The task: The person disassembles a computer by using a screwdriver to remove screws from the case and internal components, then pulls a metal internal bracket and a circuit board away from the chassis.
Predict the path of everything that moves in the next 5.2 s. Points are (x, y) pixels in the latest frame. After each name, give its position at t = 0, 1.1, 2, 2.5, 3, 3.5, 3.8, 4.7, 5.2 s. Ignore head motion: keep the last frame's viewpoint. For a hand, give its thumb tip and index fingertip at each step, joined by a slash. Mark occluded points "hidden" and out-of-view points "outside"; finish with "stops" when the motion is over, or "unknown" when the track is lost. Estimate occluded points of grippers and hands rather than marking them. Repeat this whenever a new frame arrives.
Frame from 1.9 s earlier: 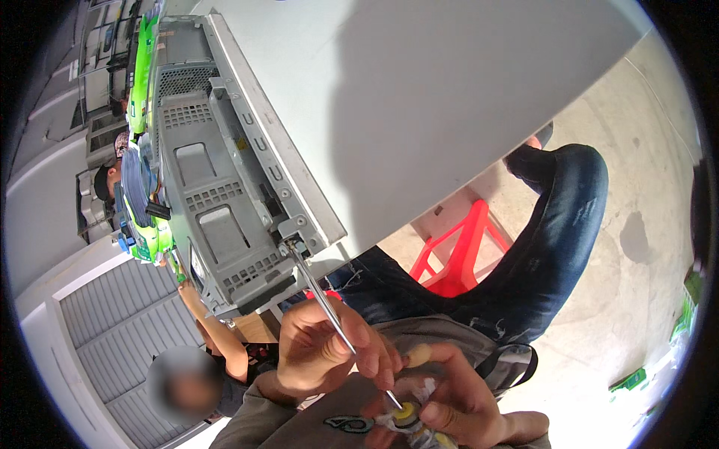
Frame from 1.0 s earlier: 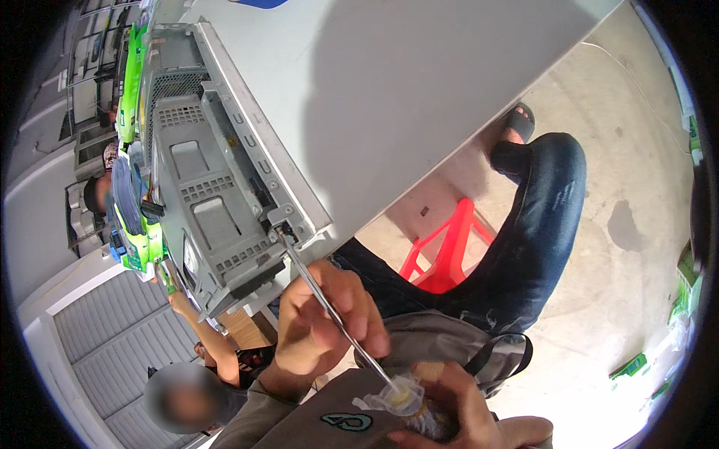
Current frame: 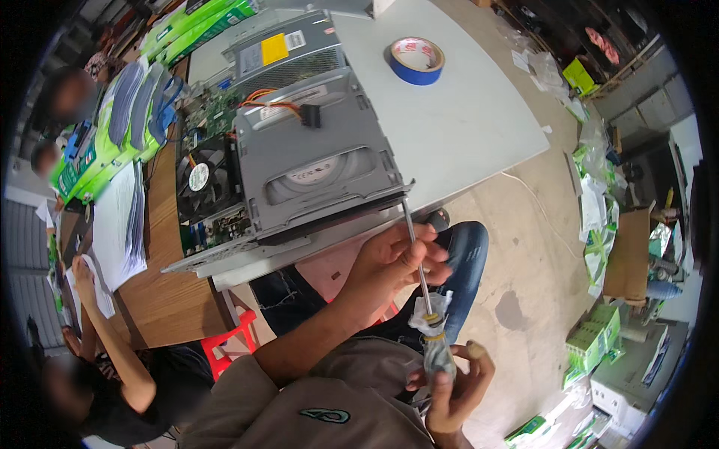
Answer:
screwdriver with plastic-wrapped yellow and gray handle: (429, 311) (461, 271) (444, 287) (439, 301) (459, 284) (533, 293) (530, 249) (241, 91) (230, 96)
open desktop computer case: (281, 146) hidden (280, 165) (269, 151) (252, 167) (246, 174) (267, 177) (264, 190) (261, 192)
left hand: (422, 249)/(433, 234) (442, 203)/(457, 199) (282, 176)/(259, 176) (269, 215)/(256, 188) (257, 255)/(243, 210) (231, 282)/(208, 242) (251, 274)/(235, 266) (230, 273)/(232, 266) (219, 263)/(227, 258)
right hand: (447, 371)/(468, 339) (487, 339)/(475, 308) (447, 318)/(450, 283) (440, 320)/(448, 270) (457, 298)/(472, 249) (526, 332)/(555, 262) (500, 295)/(558, 228) (218, 135)/(276, 86) (198, 133)/(274, 80)

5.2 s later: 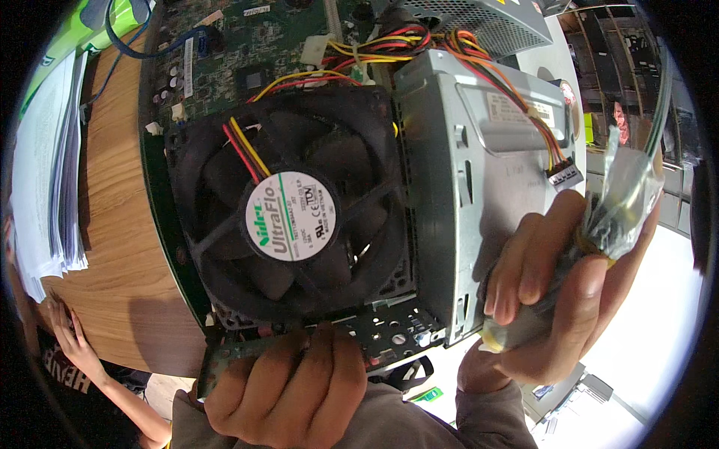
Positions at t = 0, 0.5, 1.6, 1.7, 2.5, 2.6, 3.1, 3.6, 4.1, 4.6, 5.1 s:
screwdriver with plastic-wrapped yellow and gray handle: (635, 174) (632, 184) (597, 424) (584, 419) outside outside hidden (619, 330) hidden hidden hidden
open desktop computer case: (365, 180) (361, 180) (358, 162) (352, 169) (332, 159) (316, 145) (312, 115) (323, 136) (304, 134) outside (327, 122)
left hand: (342, 348)/(341, 328) (342, 356)/(333, 336) (357, 349)/(357, 343) (354, 345)/(353, 340) (341, 356)/(335, 350) (350, 358)/(339, 355) (363, 347)/(353, 345) (351, 351)/(346, 349) (345, 349)/(333, 359) (366, 341)/(369, 322) (356, 338)/(343, 342)
right hand: (613, 219)/(607, 139) (628, 265)/(612, 154) unknown

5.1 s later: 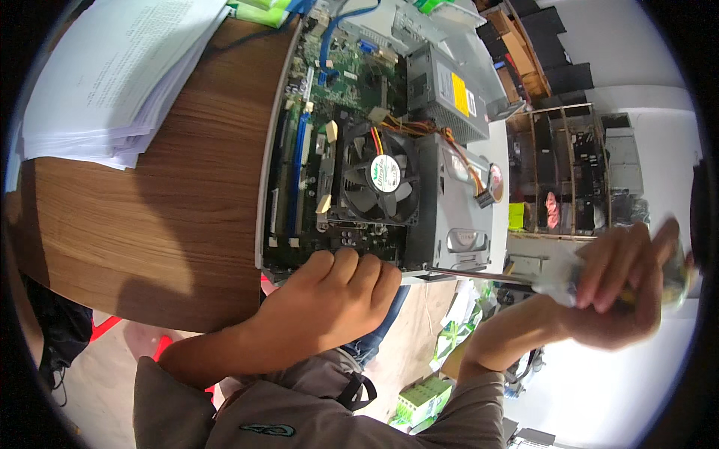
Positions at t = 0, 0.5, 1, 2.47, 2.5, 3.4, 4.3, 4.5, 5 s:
screwdriver with plastic-wrapped yellow and gray handle: (550, 280) (509, 361) (445, 373) (428, 292) (428, 290) (388, 317) (386, 314) (376, 314) (382, 328)
open desktop computer case: (382, 152) (389, 162) (397, 195) (402, 176) (402, 176) (400, 170) (401, 168) stops
left hand: (366, 281)/(360, 280) (366, 276)/(363, 277) (417, 337)/(404, 296) (382, 268)/(397, 250) (380, 267)/(395, 251) (393, 270)/(399, 241) (377, 268)/(403, 245) (380, 261)/(404, 234) (379, 262)/(411, 234)
right hand: (657, 275)/(666, 259) (579, 390)/(577, 391) (499, 420)/(498, 396) (446, 323)/(461, 308) (447, 322)/(461, 306) (378, 381)/(403, 326) (385, 374)/(375, 318) (373, 376)/(369, 324) (386, 378)/(373, 326)

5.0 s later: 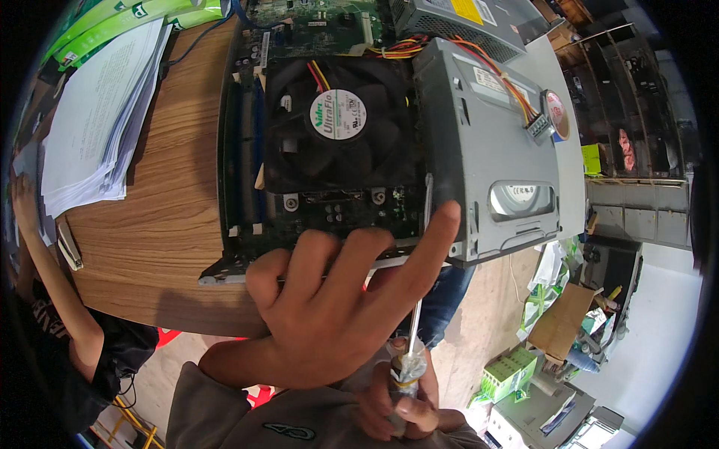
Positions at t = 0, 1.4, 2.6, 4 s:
screwdriver with plastic-wrapped yellow and gray handle: (412, 337) (432, 353) (465, 356) (464, 355)
open desktop computer case: (384, 112) (386, 96) (446, 141) (454, 147)
left hand: (385, 258)/(421, 213) (548, 164)/(552, 134) (553, 228)/(545, 221) (547, 250)/(546, 239)
right hand: (408, 402)/(401, 333) (430, 412)/(436, 350) (471, 404)/(469, 355) (472, 409)/(472, 351)

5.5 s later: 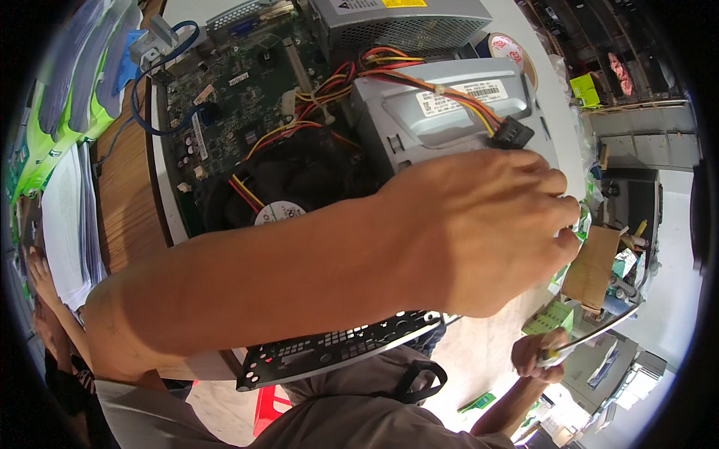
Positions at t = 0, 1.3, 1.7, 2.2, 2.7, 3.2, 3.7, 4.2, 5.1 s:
screwdriver with plastic-wrapped yellow and gray handle: (573, 345) (570, 215) (574, 193) (521, 329) (502, 350) (464, 366) (459, 370) (454, 372) (566, 343)
open desktop computer case: (354, 168) (356, 179) (342, 208) (318, 197) (348, 282) (338, 283) (335, 277) (341, 288) (313, 256)
left hand: (524, 258)/(530, 241) (290, 353)/(282, 350) (321, 381)/(323, 377) (378, 372)/(400, 362) (526, 254)/(547, 239) (514, 239)/(534, 230) (511, 230)/(531, 227) (522, 251)/(544, 214) (517, 251)/(519, 242)
right hand: (537, 376)/(544, 346) (513, 241)/(563, 202) (519, 224)/(562, 170) (511, 373)/(529, 319) (503, 385)/(500, 345) (467, 403)/(458, 339) (468, 404)/(458, 342) (465, 406)/(456, 346) (558, 379)/(560, 338)

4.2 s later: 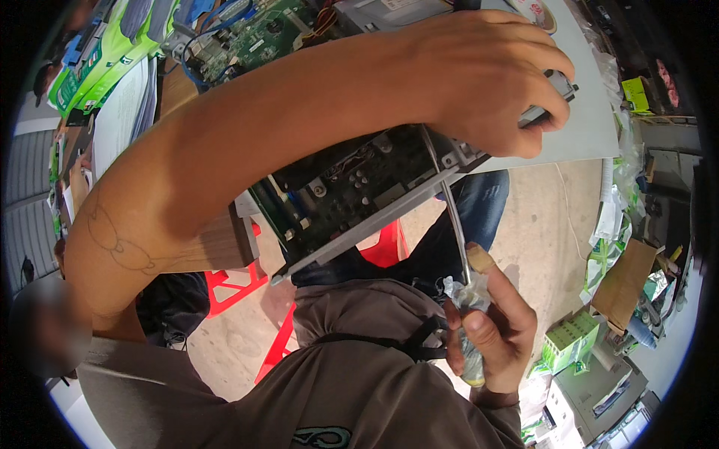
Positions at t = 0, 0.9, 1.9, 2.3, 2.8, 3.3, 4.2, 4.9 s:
screwdriver with plastic-wrapped yellow and gray handle: (466, 276) (595, 299) (592, 67) (588, 69) (589, 66) (591, 67) (594, 230) (566, 263)
open desktop computer case: (348, 101) (354, 76) (368, 79) (365, 106) (366, 86) (362, 78) (356, 73) (356, 73)
small metal screw: hidden hidden hidden hidden hidden hidden (552, 44) (480, 113)
left hand: (535, 136)/(556, 109) (531, 139)/(532, 130) (527, 5)/(528, 3) (530, 23)/(532, 21) (521, 13)/(522, 15) (525, 29)/(528, 29) (546, 57)/(549, 37) (470, 109)/(499, 115)
right hand: (474, 319)/(472, 252) (581, 346)/(589, 290) (585, 73)/(578, 66) (586, 76)/(575, 62) (586, 77)/(574, 57) (584, 75)/(575, 64) (579, 281)/(593, 221) (553, 313)/(575, 264)

